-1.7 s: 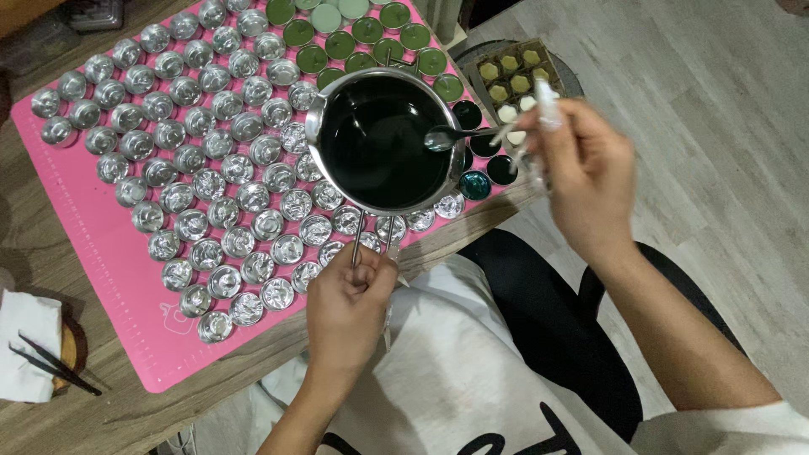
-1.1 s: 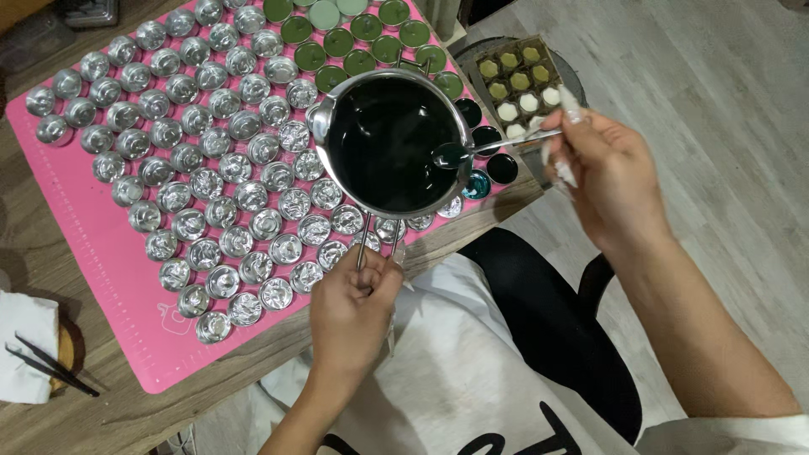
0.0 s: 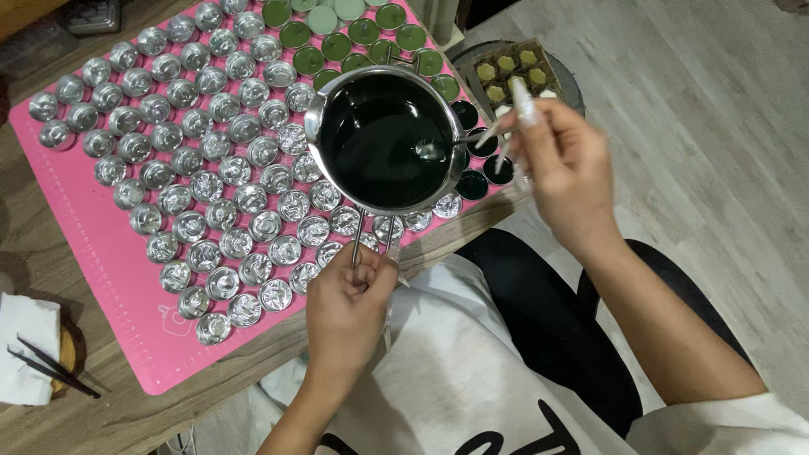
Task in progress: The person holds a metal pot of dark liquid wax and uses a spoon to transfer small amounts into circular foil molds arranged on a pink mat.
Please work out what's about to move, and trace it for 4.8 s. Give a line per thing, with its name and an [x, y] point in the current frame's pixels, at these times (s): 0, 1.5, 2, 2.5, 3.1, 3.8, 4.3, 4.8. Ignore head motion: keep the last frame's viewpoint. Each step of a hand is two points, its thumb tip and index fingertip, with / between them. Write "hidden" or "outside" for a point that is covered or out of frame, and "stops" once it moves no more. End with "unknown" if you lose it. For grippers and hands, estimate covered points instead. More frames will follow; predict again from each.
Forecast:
steel wax melting pot: [386, 140] [372, 138] [389, 140] [372, 136] [372, 137] [383, 141] [365, 140] [350, 135]
small metal spoon: [470, 138] [497, 123] [465, 139] [529, 161] [524, 144] [465, 142] [520, 160] [511, 183]
left hand: [391, 261]/[387, 276] [382, 260]/[380, 276] [392, 262]/[388, 278] [381, 258]/[378, 273] [379, 259]/[376, 273] [386, 266]/[383, 278] [375, 260]/[370, 276] [365, 261]/[362, 273]
right hand: [524, 117]/[502, 128] [583, 103]/[554, 115] [527, 105]/[505, 124] [600, 134]/[576, 149] [588, 137]/[563, 143] [531, 109]/[508, 129] [590, 132]/[565, 149] [554, 190]/[539, 185]

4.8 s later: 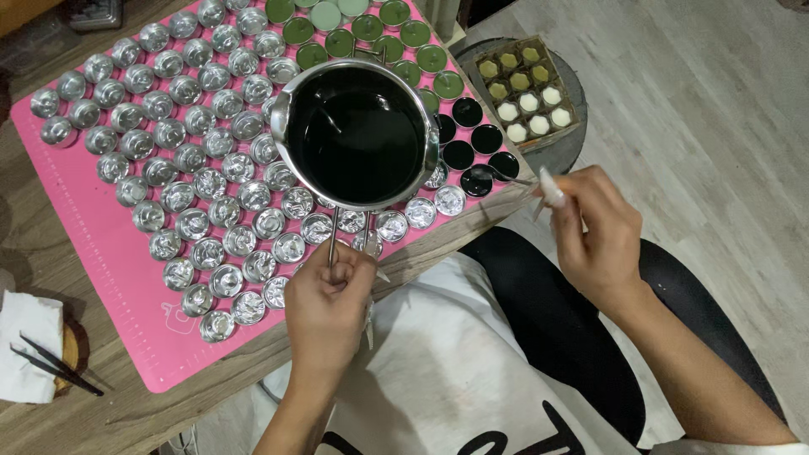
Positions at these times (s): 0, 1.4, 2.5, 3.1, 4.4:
small metal spoon: [516, 182] [476, 130] [432, 129] [456, 134] [431, 143]
right hand: [559, 189]/[543, 185] [540, 99]/[516, 117] [486, 107]/[463, 119] [520, 101]/[499, 119] [472, 104]/[448, 125]

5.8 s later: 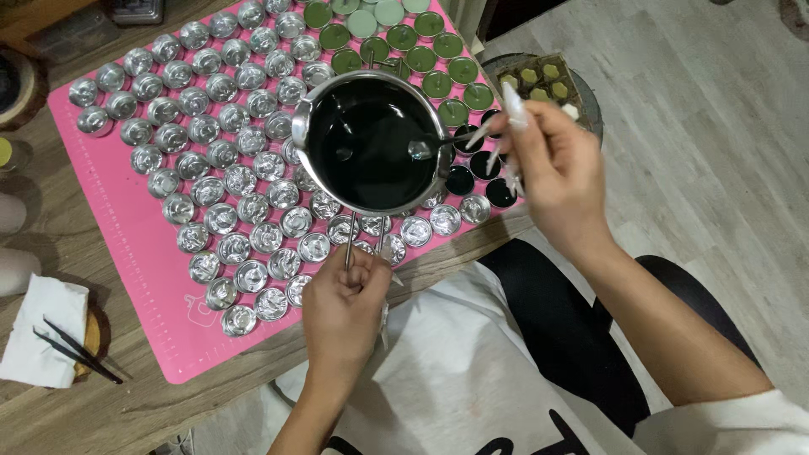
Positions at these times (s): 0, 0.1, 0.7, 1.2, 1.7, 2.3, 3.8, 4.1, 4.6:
steel wax melting pot: [372, 143] [376, 145] [371, 140] [363, 139] [368, 139] [377, 144] [397, 151] [392, 149] [377, 145]
small metal spoon: [460, 139] [458, 147] [518, 146] [500, 164] [475, 120] [477, 145] [468, 159] [511, 155] [526, 195]
left hand: [386, 256]/[378, 280] [388, 260]/[385, 276] [384, 256]/[381, 274] [380, 254]/[375, 272] [384, 255]/[379, 273] [385, 263]/[381, 281] [398, 270]/[393, 286] [395, 271]/[390, 287] [386, 262]/[381, 280]
right hand: [518, 123]/[496, 131] [506, 116]/[481, 133] [592, 116]/[565, 133] [549, 156]/[534, 165] [545, 102]/[521, 107] [546, 112]/[524, 132] [530, 124]/[509, 142] [587, 132]/[563, 148] [589, 184]/[562, 197]

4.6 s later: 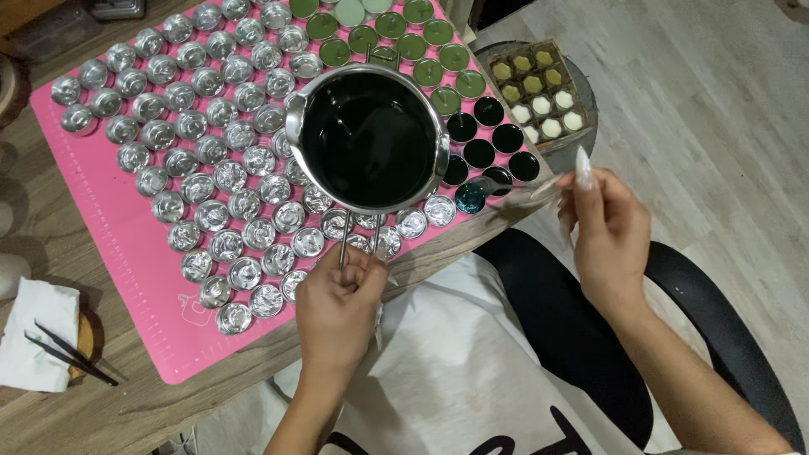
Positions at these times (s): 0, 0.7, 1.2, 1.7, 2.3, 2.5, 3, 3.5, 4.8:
steel wax melting pot: [368, 139] [386, 145] [388, 144] [376, 137] [376, 137] [379, 137] [374, 138] stops
small metal spoon: [521, 187] [458, 147] [490, 146] [523, 183] [462, 136] [466, 144] [515, 150] [515, 187] [528, 167]
right hand: [584, 176]/[557, 189] [508, 116]/[485, 134] [552, 119]/[534, 133] [588, 161]/[562, 176] [520, 116]/[500, 121] [511, 116]/[488, 133] [592, 125]/[567, 143] [565, 191]/[550, 193] [601, 143]/[577, 155]

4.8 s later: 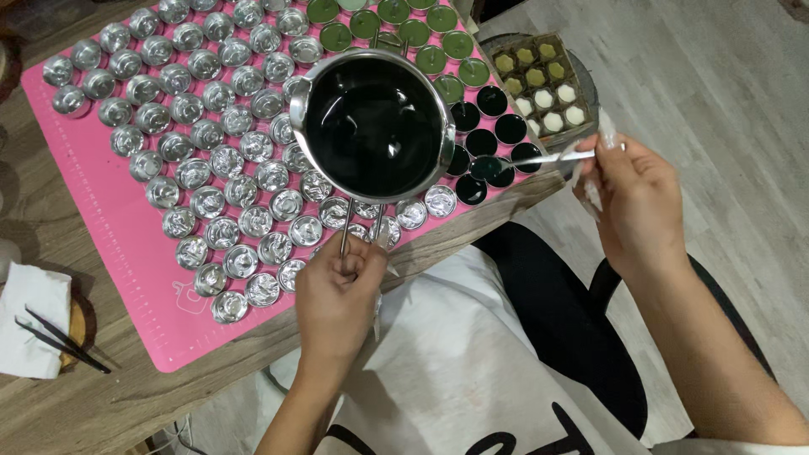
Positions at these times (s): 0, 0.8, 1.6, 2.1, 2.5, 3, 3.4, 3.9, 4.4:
steel wax melting pot: [372, 126] [369, 126] [378, 126] [362, 124] [360, 123] [353, 122] [335, 121] [332, 122] [327, 124]
small metal spoon: [532, 161] [521, 154] [491, 140] [527, 175] [526, 176] [531, 152] [511, 139] [488, 159] [411, 107]
left hand: [381, 246]/[377, 264] [379, 246]/[373, 266] [384, 249]/[377, 267] [375, 244]/[370, 265] [372, 245]/[363, 270] [365, 246]/[360, 267] [351, 247]/[345, 270] [349, 245]/[342, 270] [344, 253]/[343, 271]
right hand: [607, 137]/[581, 150] [593, 153]/[567, 161] [569, 113]/[544, 128] [591, 153]/[564, 167] [590, 156]/[560, 170] [609, 129]/[580, 146] [583, 117]/[556, 132] [524, 169]/[521, 169] [474, 84]/[453, 93]

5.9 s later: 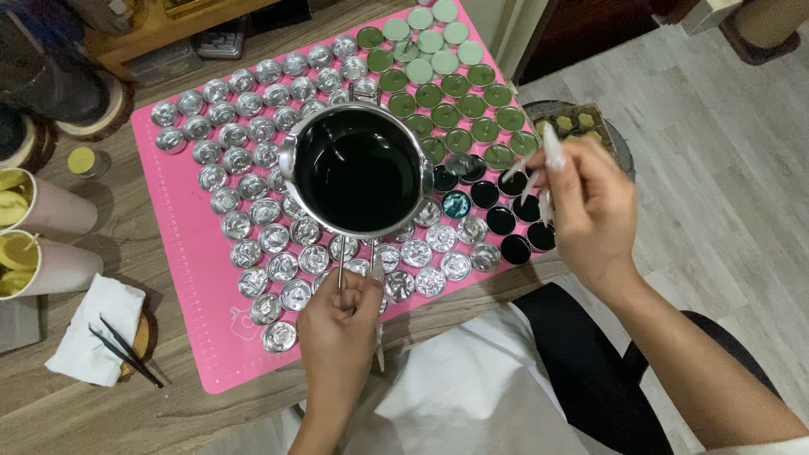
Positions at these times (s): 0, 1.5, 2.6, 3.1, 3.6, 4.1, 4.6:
steel wax melting pot: [356, 171] [347, 164] [367, 169] [366, 169] [358, 170] [369, 174] [374, 173]
small metal spoon: [501, 166] [497, 170] [439, 165] [482, 174] [497, 200] [446, 167] [467, 172]
right hand: [554, 153]/[534, 161] [552, 147]/[530, 160] [473, 135]/[456, 154] [543, 145]/[525, 160] [543, 190]/[527, 196] [500, 144]/[480, 157] [531, 144]/[512, 157]

